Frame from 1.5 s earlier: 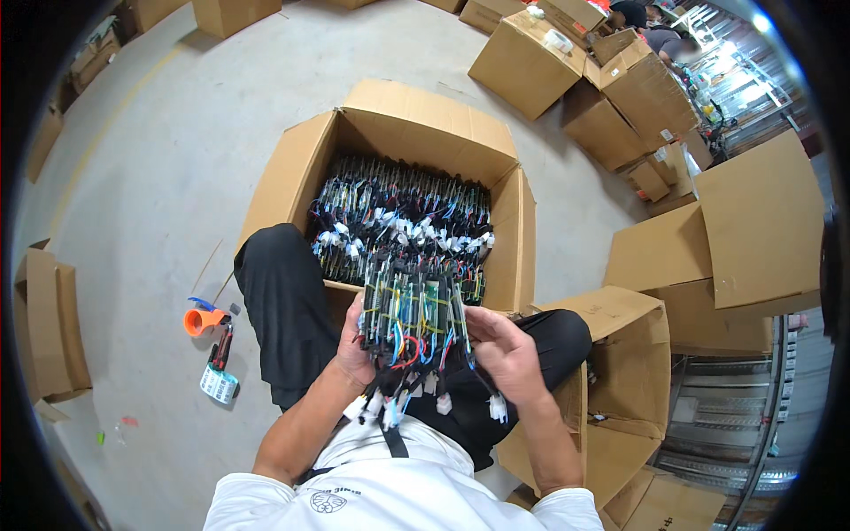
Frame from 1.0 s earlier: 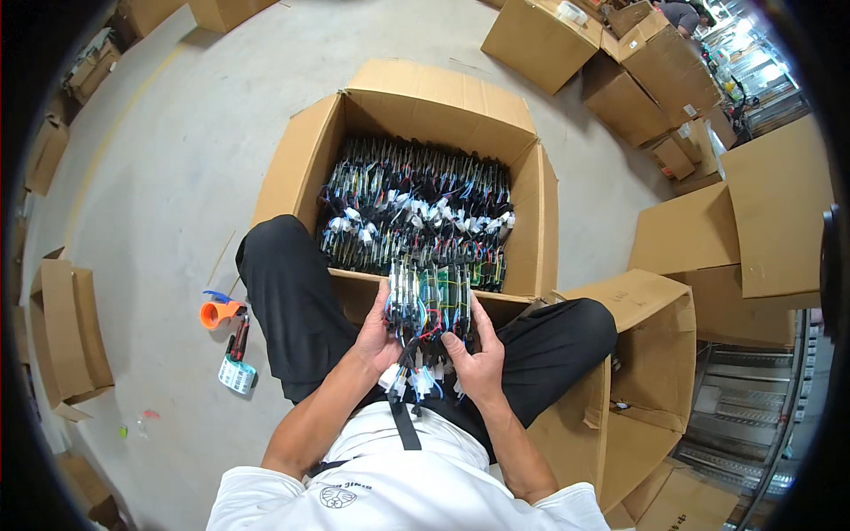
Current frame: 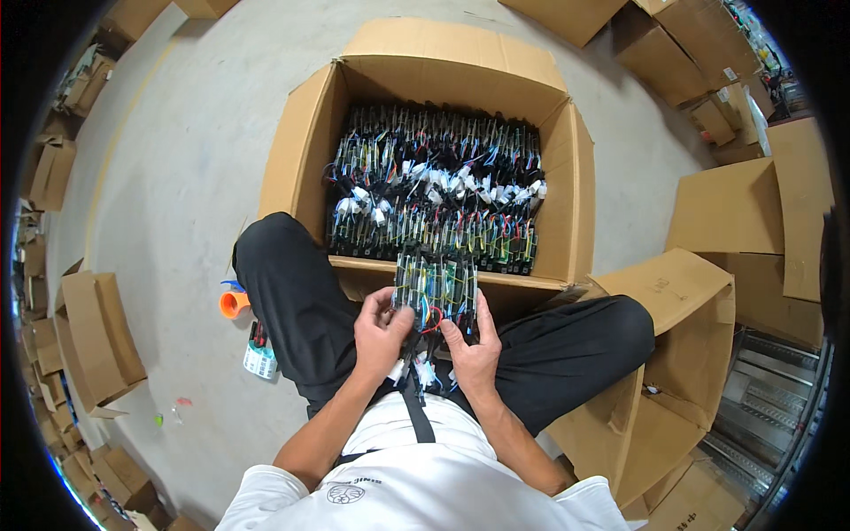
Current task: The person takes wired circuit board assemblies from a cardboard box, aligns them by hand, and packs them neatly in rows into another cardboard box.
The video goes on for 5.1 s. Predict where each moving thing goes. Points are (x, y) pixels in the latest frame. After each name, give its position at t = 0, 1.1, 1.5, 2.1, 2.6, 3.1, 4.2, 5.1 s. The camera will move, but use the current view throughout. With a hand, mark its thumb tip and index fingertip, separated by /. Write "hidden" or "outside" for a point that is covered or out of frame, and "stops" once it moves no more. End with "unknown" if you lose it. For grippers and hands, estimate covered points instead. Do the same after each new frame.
stack of wired circuit boards: (436, 289) (423, 162) (412, 165) (403, 164) (408, 158) stops
left hand: (404, 307)/(397, 292) (412, 176)/(398, 171) (407, 186)/(390, 173) (416, 191)/(390, 169) (392, 199)/(380, 183) (392, 210)/(387, 209) (388, 216)/(380, 216) (392, 218)/(382, 219)
right hand: (445, 321)/(476, 292) (440, 179)/(452, 161) (440, 179)/(452, 170) (430, 190)/(445, 171) (430, 178)/(449, 161) (669, 200)/(656, 175) (583, 395)/(597, 402) (606, 323)/(627, 303)

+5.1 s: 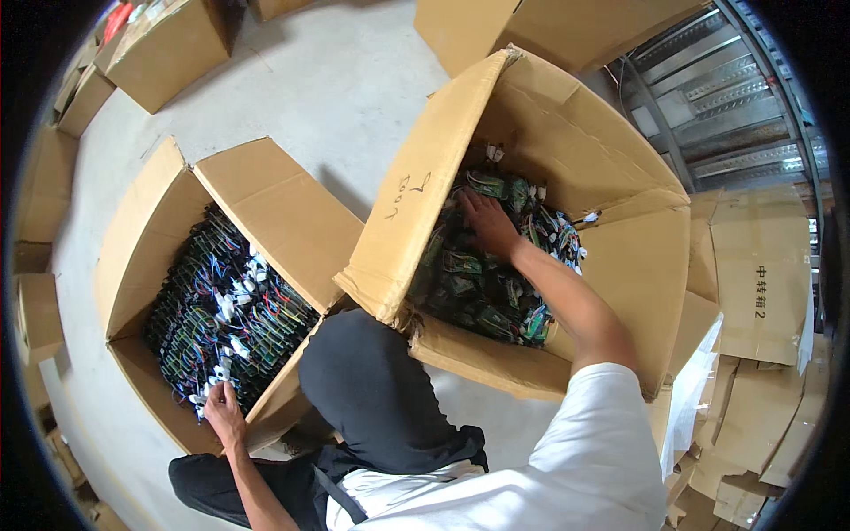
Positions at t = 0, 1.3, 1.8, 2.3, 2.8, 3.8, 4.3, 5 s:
stack of wired circuit boards: hidden hidden hidden (481, 225) (525, 222) (192, 452) (210, 465) (260, 433)
left hand: (225, 383)/(225, 385) (226, 383)/(225, 384) (226, 381)/(225, 382) (228, 376)/(228, 375) (232, 371)/(232, 370) (183, 427)/(182, 378) (189, 440)/(183, 419) (216, 424)/(242, 394)
right hand: (471, 229)/(465, 193) (462, 225)/(454, 215) (463, 229)/(456, 219) (495, 244)/(493, 238) (583, 236)/(592, 238) (214, 519)/(225, 506) outside/(246, 470) (277, 472)/(253, 414)

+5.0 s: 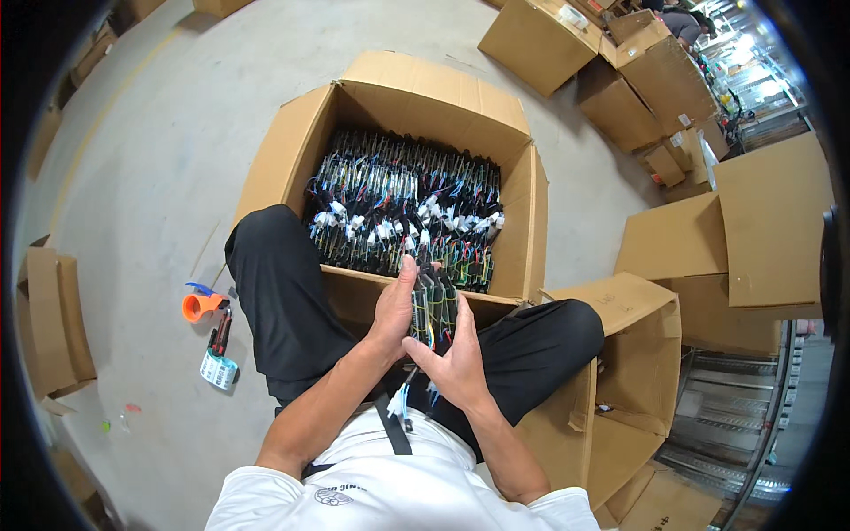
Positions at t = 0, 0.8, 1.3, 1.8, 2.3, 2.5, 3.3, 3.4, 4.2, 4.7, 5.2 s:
stack of wired circuit boards: (433, 304) (434, 295) (433, 283) (460, 319) (472, 294) (435, 279) (464, 291) (480, 291) (465, 301) (398, 306) (402, 294)
green wired circuit board: hidden hidden hidden hidden hidden hidden hidden (621, 378) (503, 308) hidden hidden
left hand: (403, 256)/(439, 269) (428, 277)/(431, 270) (428, 263)/(429, 258) (424, 300)/(464, 286) (451, 266)/(492, 276) (421, 250)/(455, 258) (434, 261)/(477, 278) (450, 264)/(501, 286) (420, 269)/(488, 279) (395, 282)/(431, 279) (398, 282)/(420, 276)
right hand: (412, 340)/(455, 291) (418, 349)/(487, 288) (420, 351)/(466, 295) (444, 356)/(511, 314) (603, 365)/(625, 339) (609, 369)/(613, 364) (596, 388)/(600, 384) (619, 391)/(620, 388) (503, 338)/(520, 328) (633, 341)/(626, 339) (559, 409)/(561, 401)

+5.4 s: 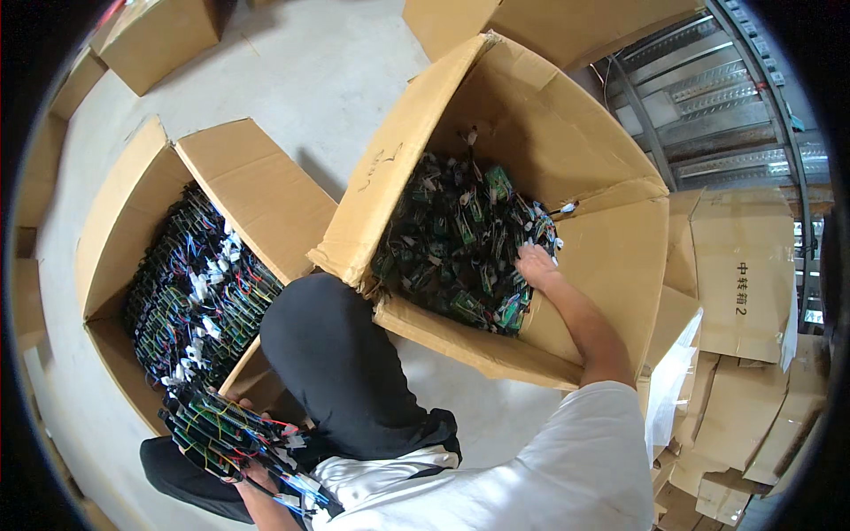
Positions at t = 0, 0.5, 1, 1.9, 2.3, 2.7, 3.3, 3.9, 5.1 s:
stack of wired circuit boards: (212, 431) (213, 437) (215, 437) (213, 441) (216, 444) (212, 445) (230, 430) (237, 397) (233, 394)
green wired circuit board: hidden hidden hidden (519, 255) (600, 170) (200, 401) (236, 416) hidden hidden
left hand: (195, 433)/(209, 386) (200, 459)/(208, 397) (202, 442)/(208, 398) (193, 452)/(208, 398) (181, 459)/(204, 404) (178, 461)/(190, 413) (205, 440)/(216, 415) (213, 410)/(228, 389) (236, 429)/(238, 402)
right hand: (524, 268)/(523, 265) (544, 254)/(546, 247) (514, 308)/(510, 302) (544, 270)/(545, 258) (602, 186)/(588, 173) (218, 422)/(227, 397) (255, 447)/(242, 399) (249, 397)/(247, 367) (243, 399)/(243, 367)

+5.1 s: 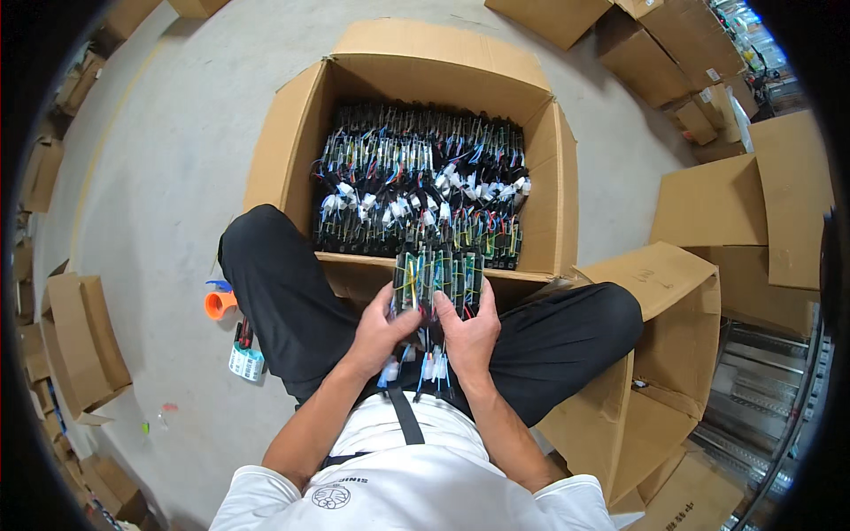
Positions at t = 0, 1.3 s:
left hand: (418, 307)/(418, 287) (409, 290)/(399, 284)
right hand: (444, 294)/(469, 276) (451, 312)/(475, 289)

